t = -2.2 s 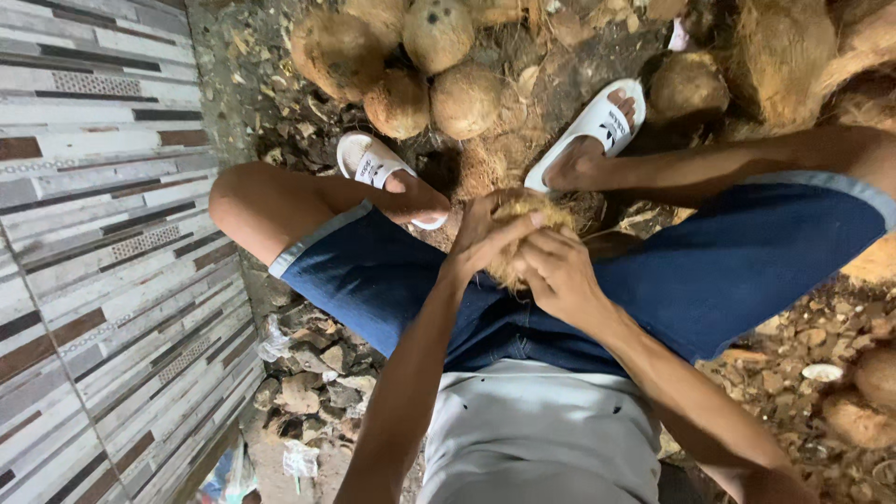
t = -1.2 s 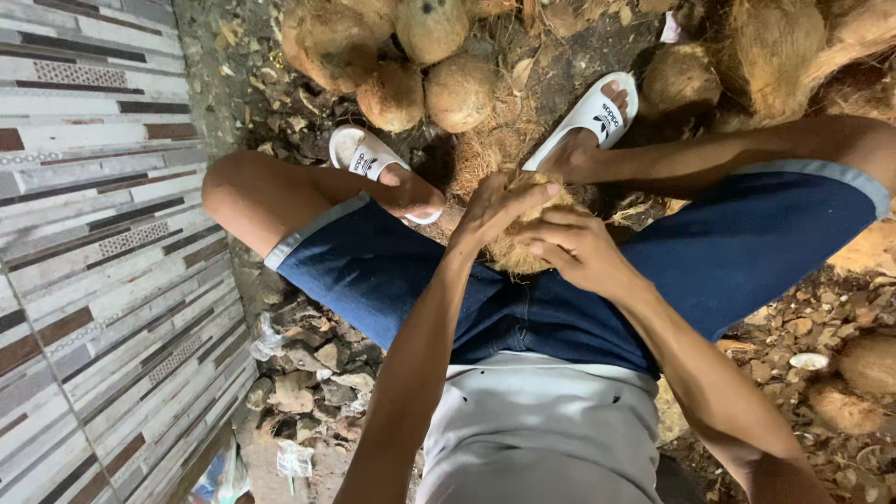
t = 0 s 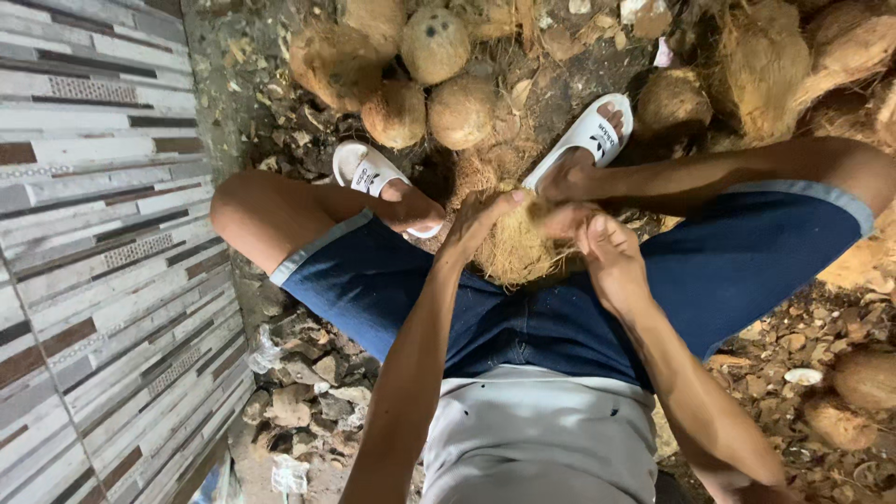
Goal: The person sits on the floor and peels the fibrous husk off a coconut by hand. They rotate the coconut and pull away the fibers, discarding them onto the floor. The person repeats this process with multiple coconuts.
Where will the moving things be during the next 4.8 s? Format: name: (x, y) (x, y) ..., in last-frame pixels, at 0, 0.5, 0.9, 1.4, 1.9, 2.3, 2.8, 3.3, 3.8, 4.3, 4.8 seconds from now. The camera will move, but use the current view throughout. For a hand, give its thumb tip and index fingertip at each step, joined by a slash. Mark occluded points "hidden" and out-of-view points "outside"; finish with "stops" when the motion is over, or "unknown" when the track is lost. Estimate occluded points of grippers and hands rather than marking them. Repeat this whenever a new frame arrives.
fibrous brown coconut: (515, 241) (519, 239) (524, 242) (524, 244) (522, 230) (532, 286) (530, 316) (536, 281) (521, 241) (520, 243) (509, 247)
small tuft of husk fibers: (582, 232) (700, 225) (575, 172) (537, 151) (522, 45) outside hidden hidden hidden hidden hidden
left hand: (530, 196)/(479, 197) (524, 202)/(500, 214) (522, 225)/(505, 205) (539, 215)/(527, 201) (531, 218)/(535, 209) (396, 205)/(419, 197) (393, 210)/(404, 228) (545, 267)/(542, 258) (533, 229)/(522, 198) (536, 248)/(514, 208) (540, 244)/(513, 227)
right hand: (596, 222)/(576, 260) (718, 207)/(701, 245) (570, 167)/(564, 171) (528, 150)/(530, 162) (521, 53)/(517, 60) outside (440, 16)/outside (483, 13)/outside (530, 192)/(520, 168) (524, 236)/(524, 213) (520, 242)/(525, 210)

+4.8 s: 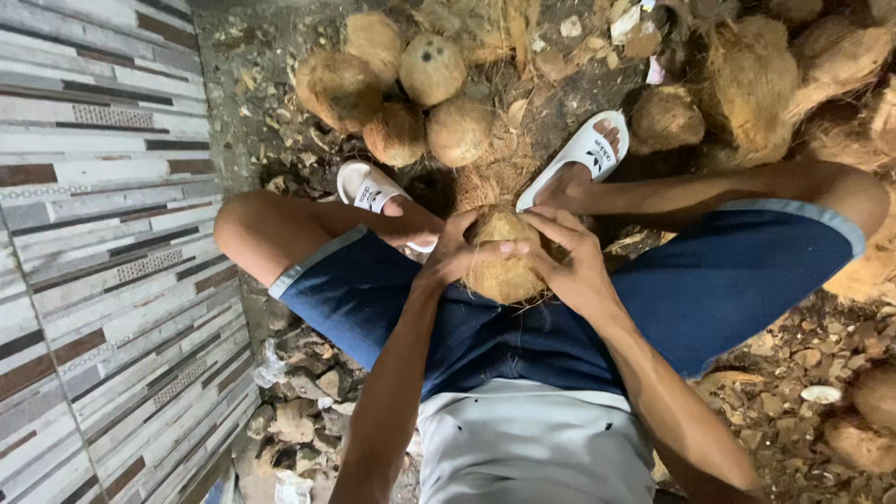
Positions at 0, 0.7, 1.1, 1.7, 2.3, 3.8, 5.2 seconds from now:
left hand: (533, 252)/(508, 236) (529, 256)/(513, 234) (527, 260)/(522, 216) (526, 240)/(531, 221) (512, 245)/(526, 221) (542, 223)/(546, 229) (550, 220)/(546, 228)
right hand: (514, 251)/(520, 219) (524, 231)/(521, 227) (543, 239)/(541, 237) (529, 267)/(519, 239) (518, 272)/(502, 253) (544, 275)/(534, 249) (539, 264)/(537, 283)

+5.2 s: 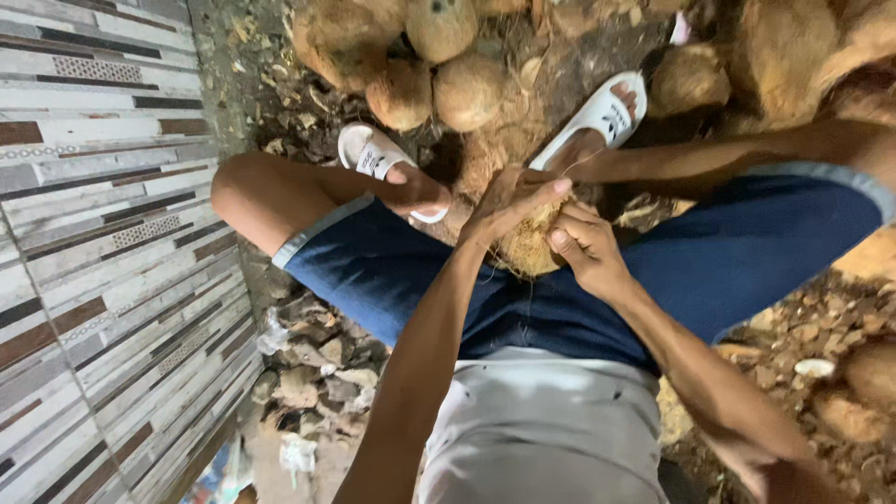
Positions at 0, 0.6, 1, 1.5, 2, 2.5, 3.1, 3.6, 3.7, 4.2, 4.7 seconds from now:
left hand: (570, 189)/(562, 197) (556, 200)/(555, 188) (570, 197)/(564, 196) (593, 203)/(569, 210) (565, 195)/(553, 205) (577, 198)/(563, 180) (570, 204)/(561, 194) (557, 196)/(555, 184) (567, 204)/(559, 183) (568, 197)/(553, 180) (564, 173)/(532, 198)
right hand: (557, 236)/(552, 255) (538, 230)/(524, 223) (545, 219)/(553, 252) (582, 228)/(583, 258) (544, 230)/(530, 223) (562, 220)/(567, 251) (554, 234)/(552, 256) (541, 219)/(537, 236) (545, 217)/(553, 246) (554, 224)/(554, 254) (554, 219)/(550, 189)

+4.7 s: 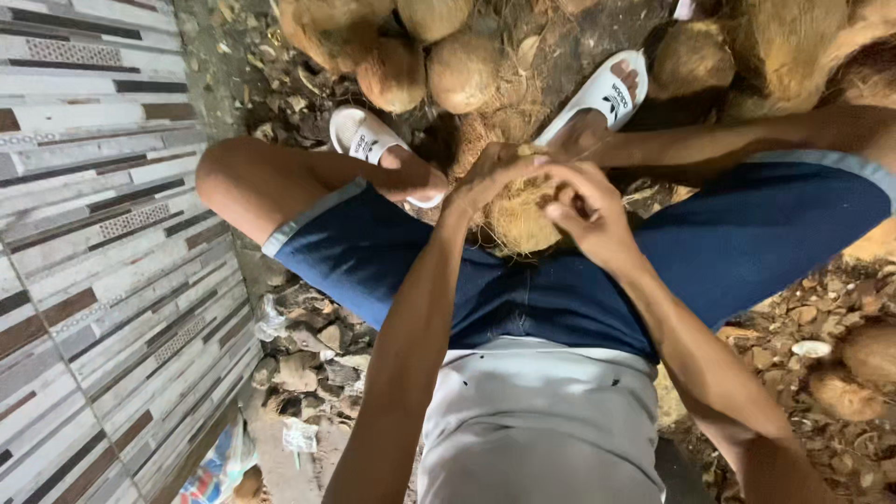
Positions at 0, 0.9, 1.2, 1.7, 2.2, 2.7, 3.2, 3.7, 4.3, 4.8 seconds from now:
fibrous brown coconut: (524, 206) (533, 182) (522, 228) (528, 221) (552, 199) (531, 223) (522, 245) (545, 258) (549, 263) (547, 291)
left hand: (559, 164)/(527, 189) (394, 186)/(440, 155) (448, 173)/(496, 152) (452, 198)/(484, 153) (559, 284)/(485, 146) (469, 173)/(513, 158) (482, 192)/(501, 179) (502, 204)/(523, 200) (517, 205)/(553, 205) (514, 228)/(556, 237)
right hand: (549, 210)/(545, 180) (620, 179)/(573, 159) (585, 270)/(545, 205) (622, 220)/(580, 239) (610, 194)/(574, 205) (592, 269)/(559, 238) (587, 327)/(550, 328) (590, 342)/(574, 341) (604, 370)/(560, 341) (557, 363)/(562, 382)

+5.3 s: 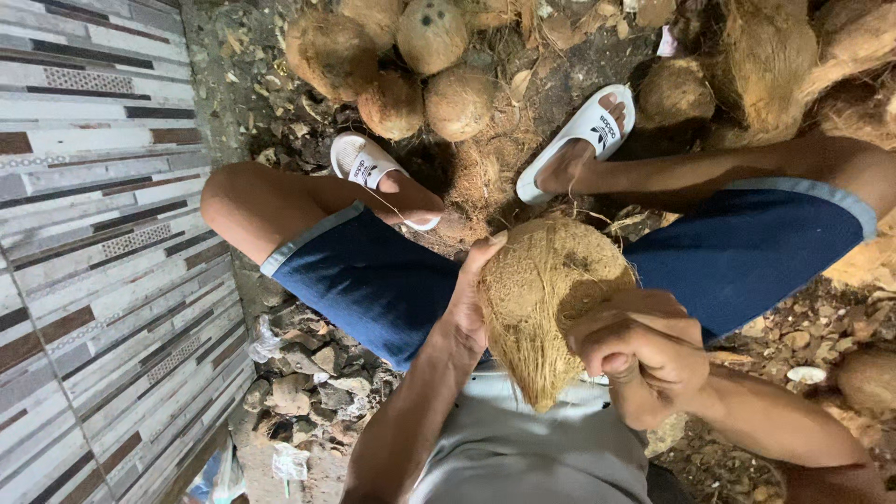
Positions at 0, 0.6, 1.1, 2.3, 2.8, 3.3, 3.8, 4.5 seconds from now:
fibrous brown coconut: (553, 301) (558, 230) (516, 264) (504, 239) (505, 240) (503, 233) (507, 233) (488, 245)
left hand: (502, 240)/(550, 239) (429, 206)/(480, 188) (434, 221)/(486, 227) (403, 245)/(486, 209) (450, 231)/(500, 207) (446, 241)/(492, 210) (448, 229)/(493, 203) (432, 208)/(481, 196)
right hand: (601, 345)/(587, 374) (599, 306)/(656, 203) (571, 292)/(602, 158) (597, 188)/(582, 193) (528, 279)/(513, 232) (587, 225)/(544, 240) (530, 246)/(514, 253) (588, 182)/(562, 215)

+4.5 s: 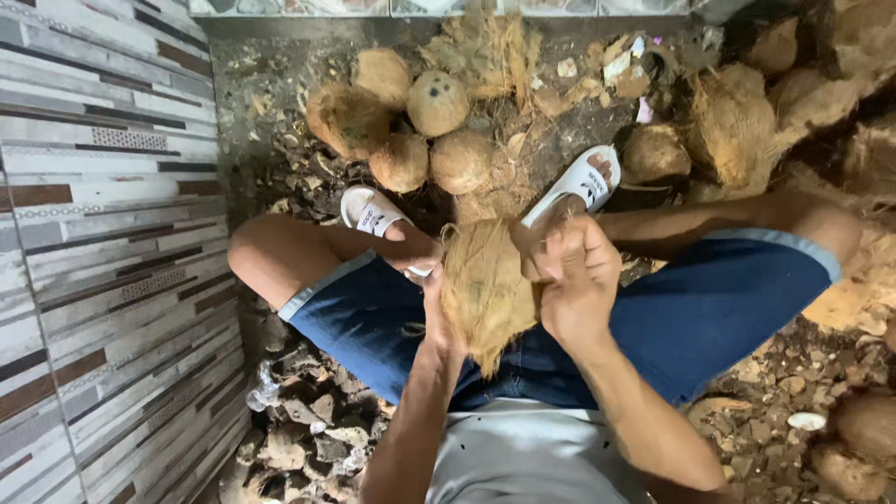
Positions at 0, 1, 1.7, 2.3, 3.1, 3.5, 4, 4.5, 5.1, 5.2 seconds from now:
fibrous brown coconut: (489, 287) (453, 265) (476, 332) (470, 328) (507, 262) (546, 281) (512, 296) (516, 309) (511, 315) (512, 318)
small tuft of husk fibers: (538, 252) (576, 121) (529, 60) (521, 56) stops
left hand: (438, 254)/(481, 241) (407, 247)/(441, 220) (401, 239)/(422, 255) (401, 237)/(421, 254) (468, 250)/(471, 223) (449, 266)/(489, 231) (471, 252)/(494, 245) (470, 274)/(516, 266) (454, 292)/(503, 271) (457, 294)/(505, 271)
right hand: (577, 231)/(556, 259) (560, 129)/(571, 129) (536, 53)/(570, 61) (526, 54)/(549, 82) (550, 229)/(523, 217) (567, 230)/(546, 224) (584, 349)/(579, 281) (553, 373)/(542, 367) (548, 390)/(535, 331) (545, 393)/(532, 338)

